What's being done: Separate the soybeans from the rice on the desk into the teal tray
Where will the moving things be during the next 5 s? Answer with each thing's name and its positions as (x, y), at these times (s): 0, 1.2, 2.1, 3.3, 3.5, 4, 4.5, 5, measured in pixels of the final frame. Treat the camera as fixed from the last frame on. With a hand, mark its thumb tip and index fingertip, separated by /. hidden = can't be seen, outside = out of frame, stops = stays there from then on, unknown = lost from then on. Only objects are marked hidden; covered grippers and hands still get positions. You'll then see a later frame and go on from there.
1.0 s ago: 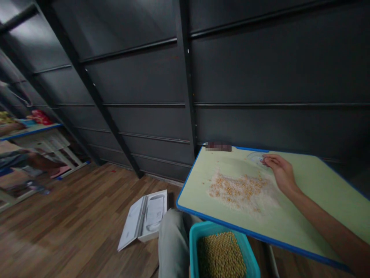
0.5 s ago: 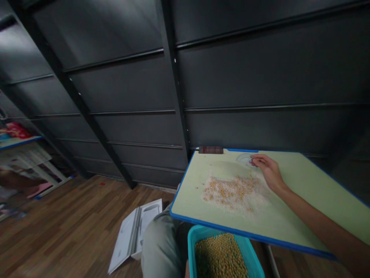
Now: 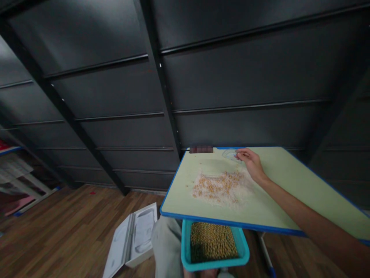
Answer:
teal plastic tray: (214, 241) (213, 248) (214, 246) stops
clear plastic protractor: (232, 155) (212, 177) (210, 181) (206, 191) (206, 192) (205, 200) (203, 204) (202, 210)
left hand: (198, 240)/(203, 230) (189, 267)/(199, 241) (194, 253)/(200, 235) (196, 250)/(202, 234) stops
right hand: (237, 153)/(237, 152) (219, 175)/(215, 172) (217, 181)/(211, 178) (212, 190)/(206, 186) (212, 191)/(206, 187) (211, 197)/(204, 192) (210, 203)/(203, 196) (211, 210)/(203, 203)

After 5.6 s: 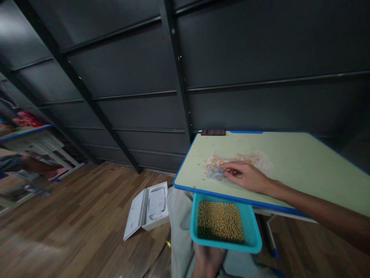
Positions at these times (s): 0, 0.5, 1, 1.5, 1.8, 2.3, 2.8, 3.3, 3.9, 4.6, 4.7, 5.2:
teal plastic tray: (225, 221) (223, 219) (215, 214) (215, 215) (217, 215) (221, 216) stops
clear plastic protractor: (217, 174) (213, 178) (208, 176) (208, 181) (214, 166) (215, 166) (213, 173) (212, 175) (211, 178) (210, 179) stops
left hand: (206, 219)/(212, 206) (205, 218)/(208, 205) (198, 217)/(199, 204) (199, 216)/(200, 203) (203, 216)/(203, 204) stops
right hand: (225, 174)/(218, 169) (223, 178)/(215, 173) (218, 177)/(212, 172) (217, 179)/(210, 176) (223, 167)/(216, 162) (223, 166)/(216, 162) (221, 172)/(214, 167) (221, 174)/(214, 169) (220, 177)/(212, 173) (220, 178)/(213, 174) stops

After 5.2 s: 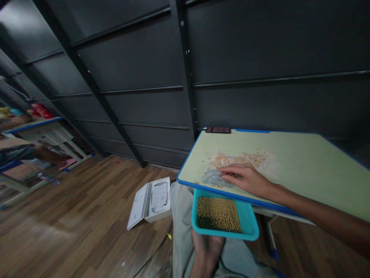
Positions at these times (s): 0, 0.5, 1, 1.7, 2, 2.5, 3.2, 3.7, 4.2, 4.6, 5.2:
teal plastic tray: (224, 212) (223, 213) (224, 212) (224, 212) (224, 212) (224, 212) (224, 213) (224, 213) (214, 209) (203, 203) (204, 205)
clear plastic protractor: (215, 178) (215, 179) (214, 180) (215, 181) (216, 178) (217, 173) (215, 170) (214, 174) (207, 171) (188, 171) (186, 185)
left hand: (206, 211)/(207, 199) (204, 210)/(207, 199) (204, 209)/(207, 199) (205, 210)/(207, 199) (205, 210)/(208, 199) (204, 210)/(207, 199) (205, 211)/(207, 199) (204, 211)/(209, 201) (195, 212)/(199, 201) (187, 209)/(191, 199) (189, 209)/(191, 197)
right hand: (223, 177)/(216, 172) (223, 179)/(216, 174) (223, 180)/(215, 174) (223, 182)/(216, 176) (224, 178)/(216, 173) (227, 174)/(218, 168) (227, 173)/(217, 167) (226, 176)/(217, 169) (218, 175)/(213, 167) (196, 172)/(190, 166) (196, 185)/(188, 180)

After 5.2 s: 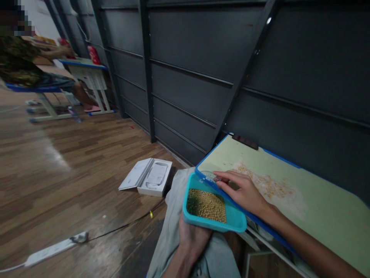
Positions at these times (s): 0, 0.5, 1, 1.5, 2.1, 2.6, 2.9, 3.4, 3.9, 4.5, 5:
teal plastic tray: (213, 205) (219, 212) (218, 214) (216, 212) (216, 212) (216, 212) (218, 213) stops
clear plastic protractor: (210, 178) (268, 163) (284, 164) (295, 168) (278, 169) (270, 171) (268, 170) (263, 170) (255, 172) (252, 175) (249, 179)
left hand: (196, 201)/(202, 191) (202, 206)/(208, 198) (199, 210)/(203, 199) (197, 208)/(202, 200) (198, 210)/(203, 200) (199, 211)/(202, 199) (203, 210)/(206, 198) (202, 208)/(207, 196) stops
right hand: (220, 183)/(213, 174) (278, 169)/(276, 160) (292, 167)/(290, 162) (305, 173)/(303, 170) (286, 172)/(282, 169) (278, 174)/(274, 171) (276, 173)/(272, 170) (272, 173)/(267, 170) (266, 176)/(259, 172) (262, 180)/(255, 172) (260, 184)/(252, 174)

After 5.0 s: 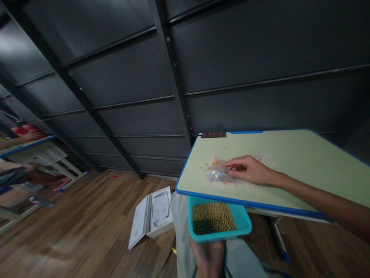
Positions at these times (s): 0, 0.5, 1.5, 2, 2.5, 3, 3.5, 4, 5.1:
clear plastic protractor: (219, 175) (219, 174) (220, 167) (218, 172) (217, 177) (217, 180) (217, 184) (217, 187) (218, 180)
right hand: (228, 174)/(221, 168) (228, 174)/(220, 171) (230, 168)/(222, 165) (228, 172)/(220, 168) (226, 176)/(219, 172) (226, 178)/(218, 176) (226, 182)/(217, 179) (226, 187)/(217, 182) (227, 179)/(216, 173)

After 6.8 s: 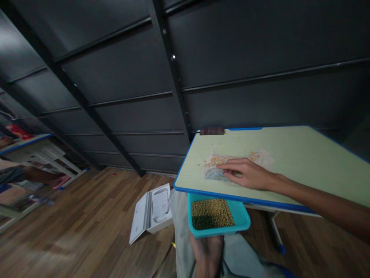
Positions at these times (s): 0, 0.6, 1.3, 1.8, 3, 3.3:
clear plastic protractor: (216, 174) (220, 160) (219, 164) (217, 169) (216, 183) (217, 171)
right hand: (227, 174)/(215, 170) (230, 160)/(222, 156) (228, 164)/(219, 160) (227, 169)/(216, 165) (225, 181)/(215, 177) (227, 170)/(216, 167)

